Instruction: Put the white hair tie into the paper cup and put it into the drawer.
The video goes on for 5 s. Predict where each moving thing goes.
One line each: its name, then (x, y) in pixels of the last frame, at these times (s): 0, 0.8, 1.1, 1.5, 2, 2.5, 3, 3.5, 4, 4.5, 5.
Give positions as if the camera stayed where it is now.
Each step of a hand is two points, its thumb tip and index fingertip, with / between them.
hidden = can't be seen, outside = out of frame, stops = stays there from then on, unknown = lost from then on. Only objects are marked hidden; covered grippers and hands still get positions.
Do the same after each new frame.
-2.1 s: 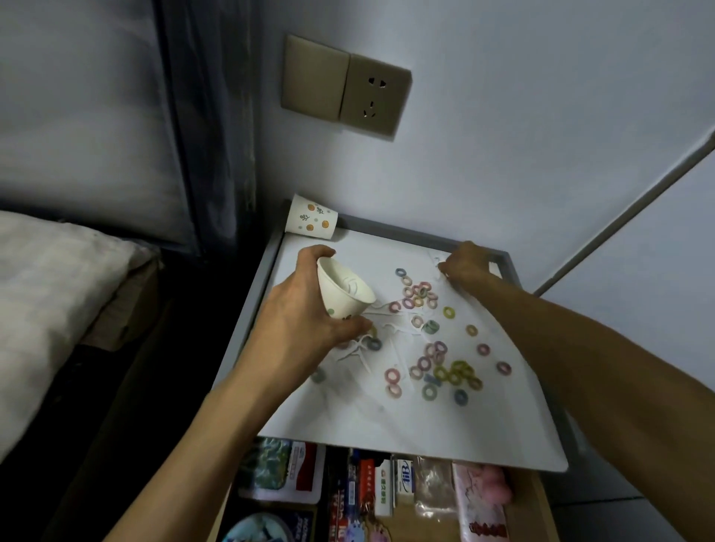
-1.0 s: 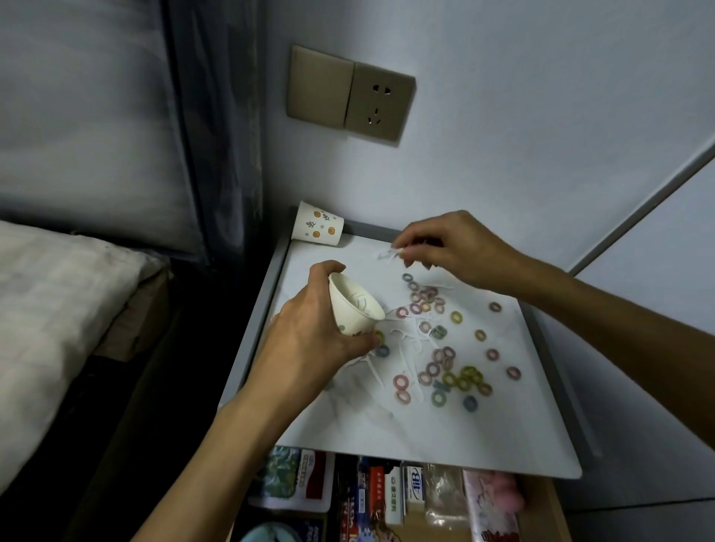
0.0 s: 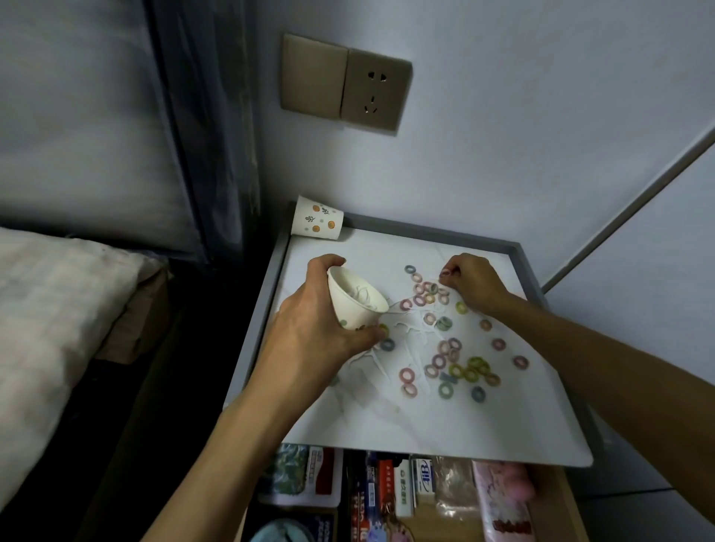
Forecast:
bunch of white floss picks: (440, 279) (458, 270) (424, 307) (426, 307) (434, 295) (374, 273) hidden hidden hidden hidden hidden
bunch of white floss picks: hidden hidden hidden hidden hidden hidden (410, 331) (411, 328) (413, 337) (411, 257) (361, 284)
right hand: (443, 279)/(445, 279) (454, 279)/(451, 275) (427, 314)/(425, 306) (426, 313)/(424, 306) (441, 291)/(437, 289) (371, 274)/(357, 260) (439, 324)/(448, 332) (417, 324)/(420, 327) (412, 331)/(425, 333) (424, 265)/(418, 266) (364, 244)/(352, 241)

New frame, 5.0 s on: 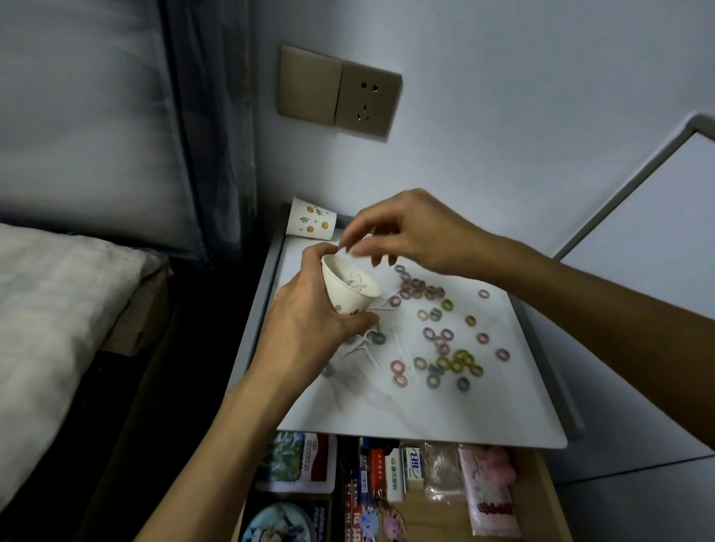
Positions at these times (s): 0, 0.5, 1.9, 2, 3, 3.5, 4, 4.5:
paper cup with green print: (350, 286) (324, 270) (331, 271) (332, 273) (338, 278) (346, 280) (320, 270) (313, 269)
bunch of white floss picks: (383, 308) (381, 300) (411, 318) (409, 343) (421, 283) (351, 269) hidden hidden
left hand: (381, 316)/(339, 246) (360, 297)/(314, 234) (367, 296)/(319, 233) (369, 297)/(320, 235) (375, 305)/(328, 242) (378, 310)/(337, 244) (358, 296)/(308, 232) (351, 295)/(299, 232)
right hand: (358, 240)/(347, 237) (390, 292)/(388, 287) (414, 319)/(414, 310) (411, 345)/(415, 338) (427, 280)/(419, 285) (358, 261)/(338, 249) (404, 332)/(402, 328) (374, 354)/(360, 342)

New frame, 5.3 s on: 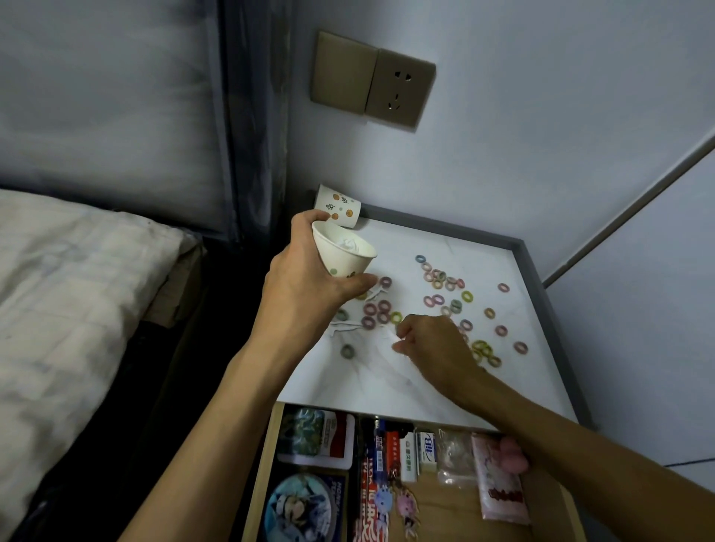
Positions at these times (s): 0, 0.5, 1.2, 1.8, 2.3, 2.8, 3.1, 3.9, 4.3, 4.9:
paper cup with green print: (343, 250) (333, 254) (322, 251) (278, 241) (264, 236) (250, 235) (253, 236) (275, 245) (270, 237) (256, 234)
bunch of white floss picks: (394, 336) (397, 315) (323, 239) hidden hidden hidden hidden hidden hidden hidden
bunch of white floss picks: hidden (374, 292) (374, 292) (371, 283) (351, 285) (322, 281) (328, 275) (264, 225) hidden hidden
left hand: (379, 277)/(329, 213) (366, 281)/(319, 216) (353, 283)/(311, 213) (314, 268)/(265, 211) (302, 261)/(248, 204) (289, 259)/(229, 203) (293, 261)/(233, 204) (311, 271)/(260, 208) (309, 262)/(251, 201) (295, 257)/(236, 201)
right hand: (393, 343)/(398, 337) (415, 321)/(410, 323) (378, 236)/(366, 230) (375, 285)/(379, 282) (362, 284)/(364, 278) (328, 275)/(338, 274) (347, 272)/(344, 271) (285, 225)/(270, 221) (326, 253)/(320, 251) (324, 276)/(326, 276)

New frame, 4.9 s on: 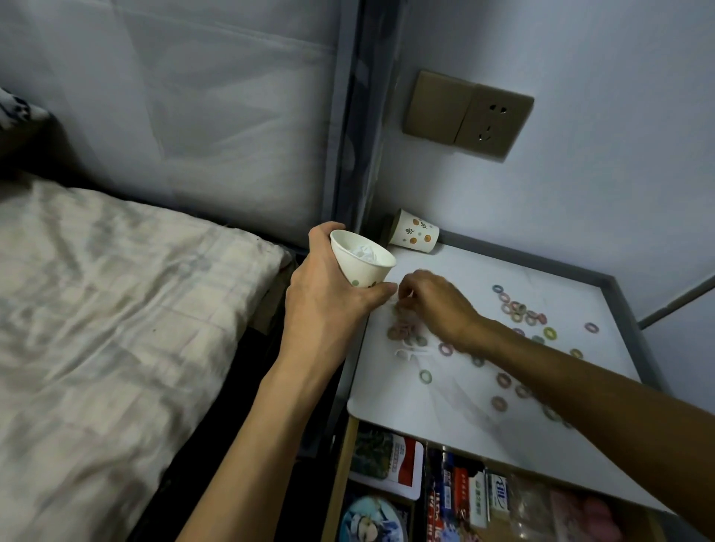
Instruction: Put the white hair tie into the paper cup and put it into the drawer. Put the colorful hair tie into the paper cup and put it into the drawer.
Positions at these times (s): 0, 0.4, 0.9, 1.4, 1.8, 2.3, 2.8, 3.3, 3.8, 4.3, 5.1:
paper cup with green print: (362, 259) (371, 262) (374, 263) (377, 268) (413, 279) (488, 303) (595, 434) outside outside outside outside
bunch of white floss picks: (412, 353) (407, 357) (405, 350) (447, 306) (427, 257) hidden hidden hidden hidden hidden hidden
left hand: (397, 283)/(347, 228) (407, 288)/(358, 232) (410, 289)/(362, 233) (412, 296)/(366, 237) (445, 315)/(412, 249) (530, 357)/(489, 273) (660, 530)/(623, 417) outside outside outside (407, 281)/(412, 281)
right hand: (403, 300)/(405, 300) (411, 357)/(414, 344) (410, 349)/(415, 341) (451, 301)/(449, 302) (442, 256)/(428, 244) (522, 298)/(517, 294) (644, 445)/(617, 439) outside outside outside (418, 251)/(423, 210)

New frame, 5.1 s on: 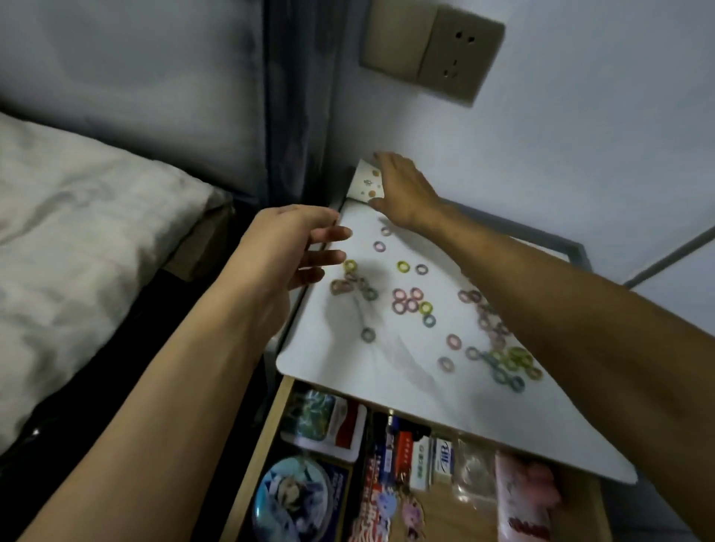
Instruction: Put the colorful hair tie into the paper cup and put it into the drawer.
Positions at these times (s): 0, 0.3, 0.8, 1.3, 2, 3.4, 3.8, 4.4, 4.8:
paper cup with orange print: (368, 183) (359, 183) (422, 274) (453, 352) (426, 347) (455, 315) (450, 312) (446, 306) (430, 291)
bunch of colorful hair ties: (517, 359) (517, 359) (517, 359) (517, 359) (514, 351) (526, 276) (487, 292) (456, 287) hidden
left hand: (332, 215)/(340, 217) (312, 206)/(320, 206) (406, 230)/(373, 221) (510, 342)/(444, 285) (495, 331)/(444, 306) (497, 361)/(462, 268) (490, 357)/(455, 263) (489, 350)/(452, 264) (471, 332)/(430, 246)
right hand: (371, 201)/(378, 157) (362, 201)/(363, 163) (406, 279)/(416, 242) (520, 326)/(513, 326) (505, 352)/(509, 347) (510, 271)/(520, 271) (484, 292)/(484, 291) (450, 302)/(433, 288) (488, 235)/(487, 230)

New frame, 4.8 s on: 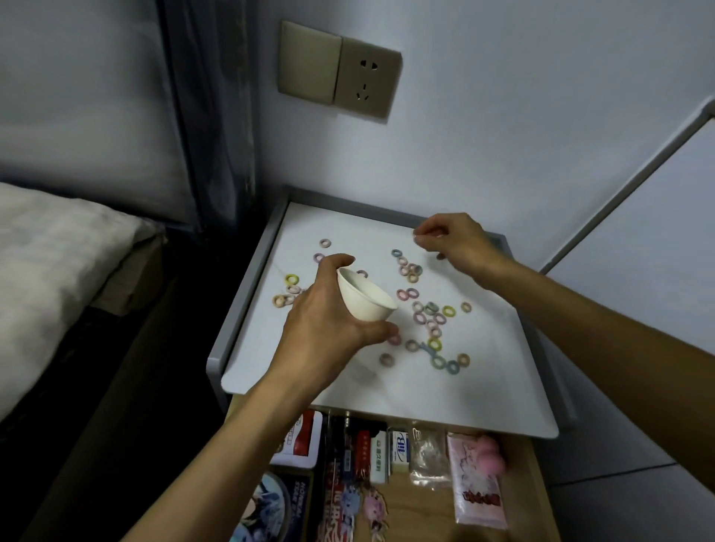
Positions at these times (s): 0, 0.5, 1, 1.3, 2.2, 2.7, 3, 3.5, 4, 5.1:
paper cup with orange print: (364, 296) (361, 292) (359, 291) (349, 289) (347, 287) (355, 290) (364, 293) (371, 296) (372, 295) (378, 297)
bunch of colorful hair ties: (409, 268) (404, 271) (366, 263) hidden hidden hidden hidden hidden hidden hidden
bunch of pink hair ties: (407, 294) (407, 294) (407, 294) (407, 294) (407, 294) (396, 261) (386, 265) hidden hidden hidden
bunch of colorful hair ties: (449, 311) (449, 311) (449, 311) (449, 311) (449, 311) (449, 311) (449, 311) (452, 308) (429, 317) hidden
left hand: (397, 330)/(355, 256) (392, 325)/(352, 251) (391, 322)/(350, 254) (385, 320)/(339, 248) (380, 317)/(336, 248) (390, 320)/(342, 244) (397, 325)/(343, 239) (404, 329)/(351, 243) (402, 328)/(349, 244) (406, 333)/(359, 246)
right hand: (415, 239)/(415, 235) (407, 275)/(402, 274) (364, 262)/(352, 256) (379, 253)/(365, 243) (398, 307)/(394, 298) (381, 276)/(375, 267) (385, 277)/(366, 258) (443, 315)/(445, 300) (433, 316)/(427, 317) (426, 343)/(427, 324)

